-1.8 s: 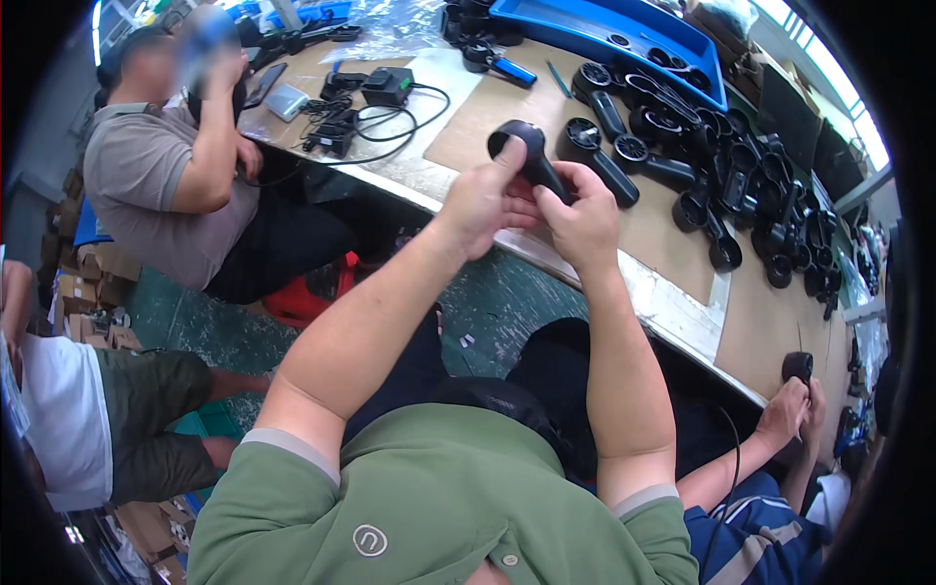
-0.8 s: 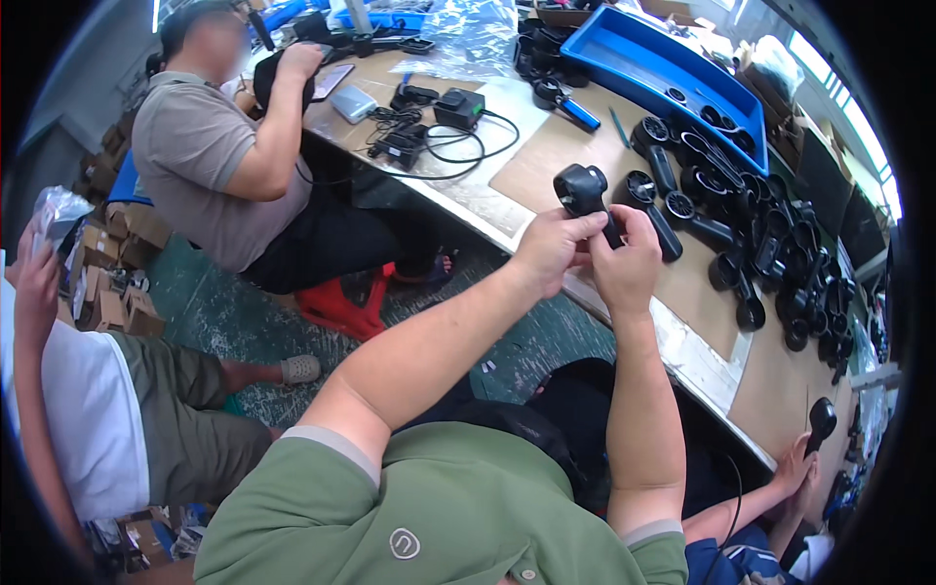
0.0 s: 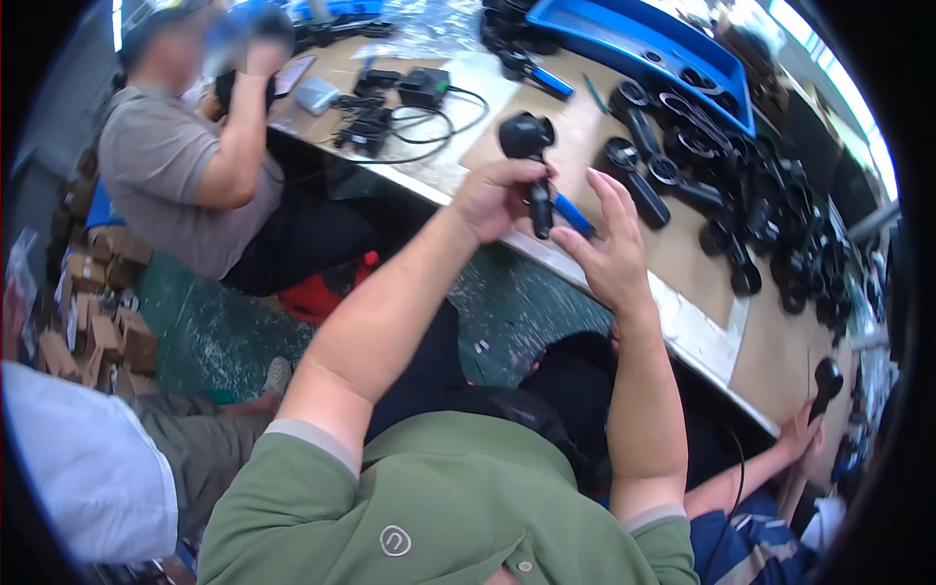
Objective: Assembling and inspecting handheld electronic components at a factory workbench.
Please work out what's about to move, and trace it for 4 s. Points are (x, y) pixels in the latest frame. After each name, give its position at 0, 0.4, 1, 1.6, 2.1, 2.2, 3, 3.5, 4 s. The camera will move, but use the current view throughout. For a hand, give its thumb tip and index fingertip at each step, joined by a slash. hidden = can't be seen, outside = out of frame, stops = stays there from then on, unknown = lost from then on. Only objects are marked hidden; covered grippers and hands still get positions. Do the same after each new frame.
black handheld fan housing: (532, 164) (530, 167) (540, 172) (534, 176) (531, 174) (532, 175) (549, 181) (553, 185) (545, 177)
blue cylindrical battery: (573, 215) (569, 215) (572, 236) (565, 210) (562, 204) (565, 205) (575, 194) (580, 201) (579, 209)
left hand: (534, 170)/(547, 164) (522, 168)/(545, 156) (534, 165)/(560, 164) (525, 167)/(552, 158) (541, 189)/(553, 174) (544, 200)/(556, 182) (551, 213)/(563, 206) (561, 218)/(564, 213) (538, 157)/(571, 188)
right hand: (567, 226)/(582, 182) (567, 231)/(573, 195) (564, 234)/(557, 211) (561, 216)/(555, 181) (562, 213)/(554, 179) (564, 213)/(555, 179) (567, 192)/(567, 189) (571, 194)/(571, 192) (557, 201)/(563, 186)

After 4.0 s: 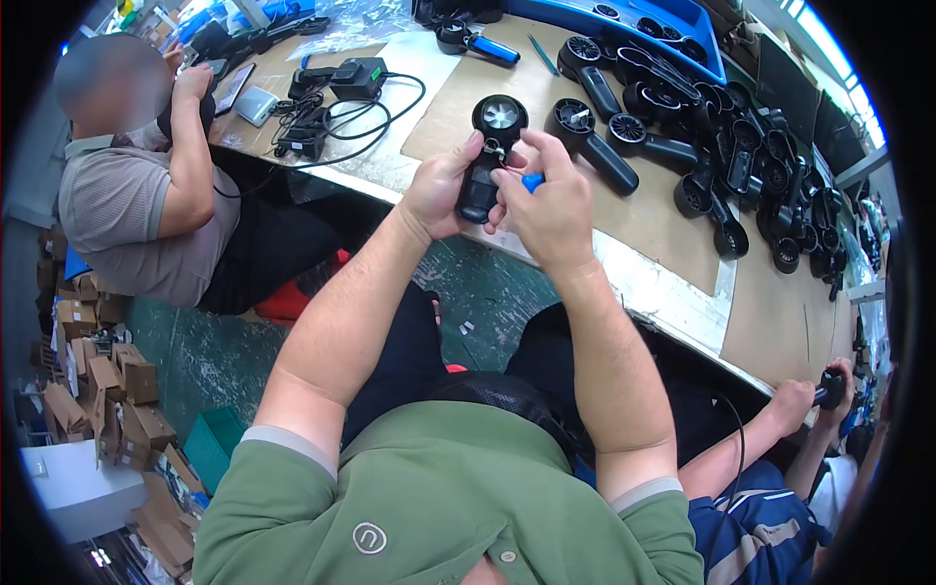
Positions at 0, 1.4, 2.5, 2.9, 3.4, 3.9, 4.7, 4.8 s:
black handheld fan housing: (490, 154) (464, 201) (474, 235) (472, 236) (468, 236) stops
blue cylindrical battery: (532, 183) (521, 220) (532, 240) (524, 249) (513, 249) hidden hidden hidden
left hand: (479, 133)/(520, 161) (460, 209)/(464, 171) (454, 217)/(478, 220) (454, 219)/(477, 234) (448, 220)/(469, 234) (438, 229)/(458, 237) stops
right hand: (506, 178)/(512, 160) (486, 212)/(481, 203) (502, 243)/(500, 232) (498, 243)/(497, 232) (491, 240)/(489, 234) (480, 241)/(477, 236) stops

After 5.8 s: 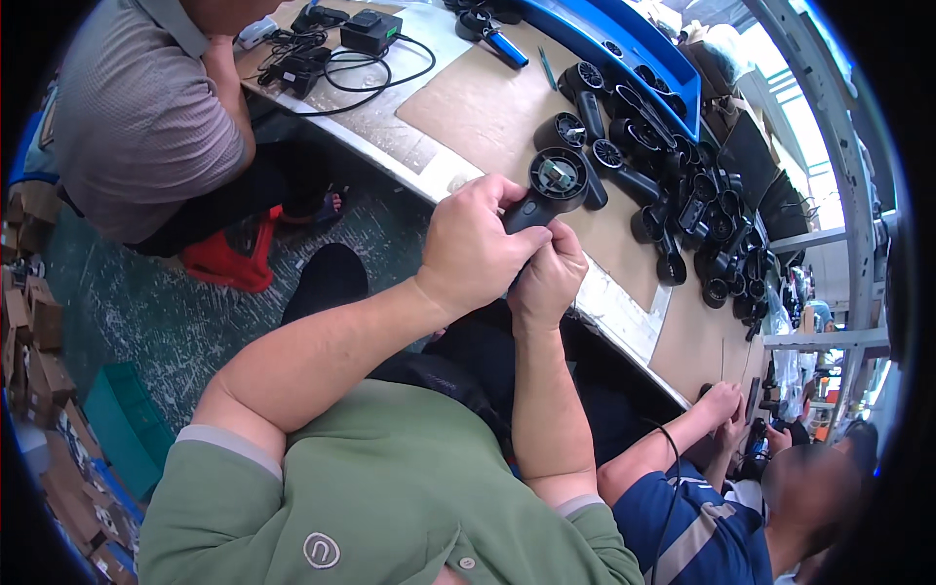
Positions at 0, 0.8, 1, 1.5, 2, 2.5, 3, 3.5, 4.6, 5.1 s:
black handheld fan housing: (541, 202) (514, 196) (493, 185) (462, 194) (452, 196) (453, 196) (454, 208) (459, 208) (454, 212) (448, 206)
blue cylindrical battery: hidden hidden hidden hidden (512, 264) (511, 277) (499, 270) (477, 267) (467, 275) (467, 240)
left hand: (532, 232)/(518, 203) (520, 225)/(515, 188) (498, 214)/(495, 164) (473, 215)/(478, 157) (459, 200)/(475, 166) (455, 204)/(482, 158) (452, 213)/(489, 152) (460, 218)/(492, 166) (462, 225)/(486, 160) (458, 226)/(483, 143)
right hand: (525, 235)/(519, 228) (533, 220)/(533, 204) (524, 214)/(520, 193) (501, 220)/(492, 201) (487, 247)/(485, 210) (502, 272)/(496, 232) (498, 254)/(501, 220) (482, 253)/(479, 236) (473, 247)/(473, 247) (465, 248)/(469, 243)

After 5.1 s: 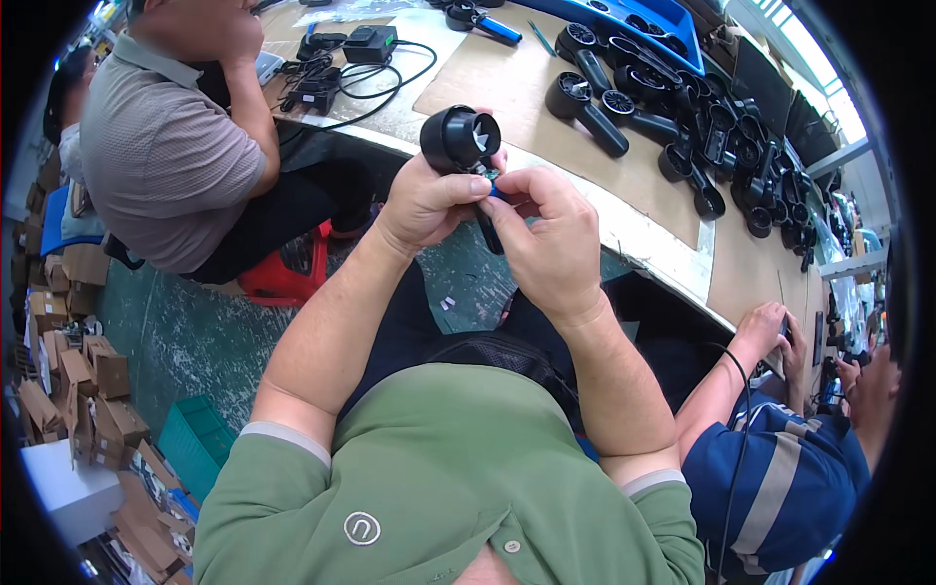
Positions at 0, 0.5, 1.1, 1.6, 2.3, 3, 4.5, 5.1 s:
black handheld fan housing: (474, 173) (458, 169) (452, 176) (452, 180) (458, 182) (457, 174) (462, 183) (463, 173)
blue cylindrical battery: (497, 197) (487, 212) (475, 221) (481, 211) (485, 204) (482, 201) (508, 208) (523, 198)
left hand: (486, 187)/(492, 112) (457, 182)/(477, 102) (442, 191)/(473, 107) (443, 189)/(462, 126) (459, 193)/(466, 141) (457, 188)/(467, 136) (450, 190)/(473, 133) (450, 171)/(482, 131)
right hand: (497, 206)/(499, 200) (512, 197)/(514, 181) (472, 218)/(470, 233) (483, 212)/(490, 211) (490, 216)/(499, 224) (485, 211)/(493, 211) (509, 198)/(505, 183) (530, 178)/(513, 173)

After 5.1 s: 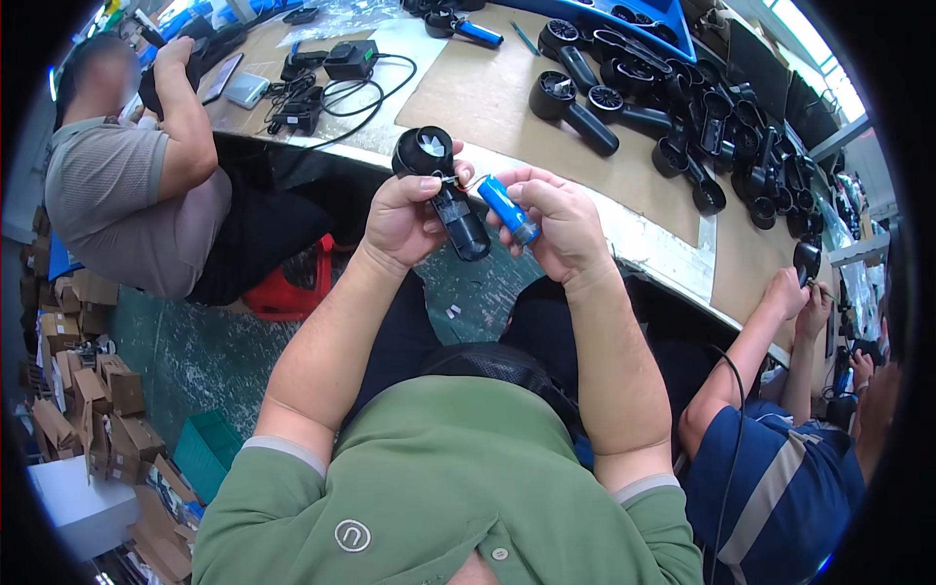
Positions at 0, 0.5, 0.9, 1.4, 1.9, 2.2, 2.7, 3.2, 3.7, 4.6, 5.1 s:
black handheld fan housing: (443, 187) (469, 158) (485, 141) (467, 134) (463, 139) (460, 135) (457, 136) (476, 135) (482, 134) (483, 130) (490, 132)
blue cylindrical battery: (506, 209) (527, 186) (532, 169) (518, 169) (513, 173) (507, 171) (503, 171) (521, 176) (526, 176) (532, 169) (535, 171)
left hand: (429, 187)/(461, 143) (470, 155)/(481, 146) (490, 141)/(496, 129) (468, 134)/(483, 116) (459, 138)/(474, 105) (458, 134)/(471, 102) (454, 136)/(463, 104) (478, 140)/(486, 124) (485, 141)/(491, 126) (494, 138)/(497, 122) (499, 141)/(503, 124)
right hand: (511, 188)/(494, 183) (521, 188)/(515, 176) (530, 174)/(527, 161) (515, 174)/(515, 157) (509, 180)/(511, 160) (511, 171)/(514, 159) (505, 176)/(507, 165) (516, 182)/(519, 164) (523, 186)/(527, 168) (532, 182)/(535, 160) (534, 181)/(537, 160)

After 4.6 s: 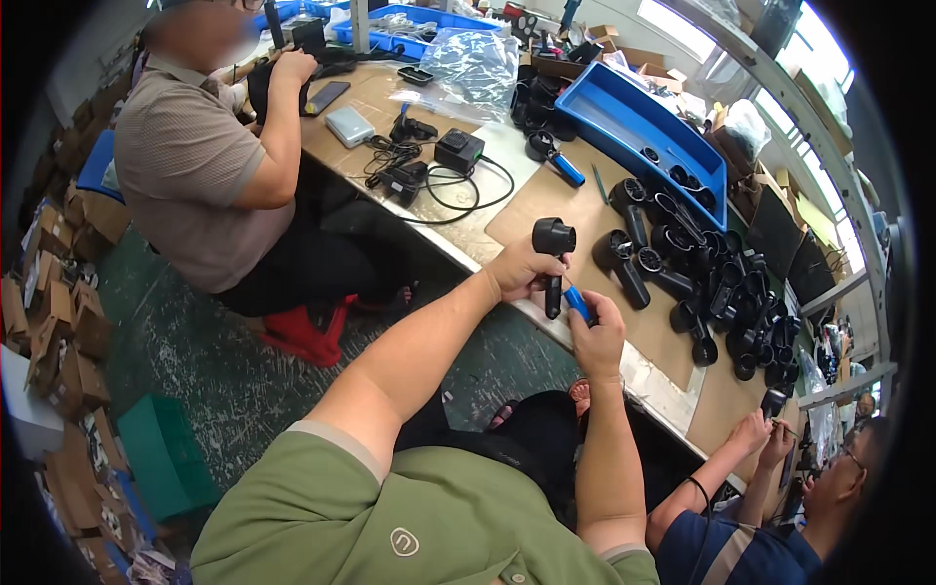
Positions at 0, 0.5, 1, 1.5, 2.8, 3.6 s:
right hand: (574, 315)/(582, 297) (576, 314)/(583, 297) (571, 318)/(577, 282) (569, 322)/(572, 275) stops

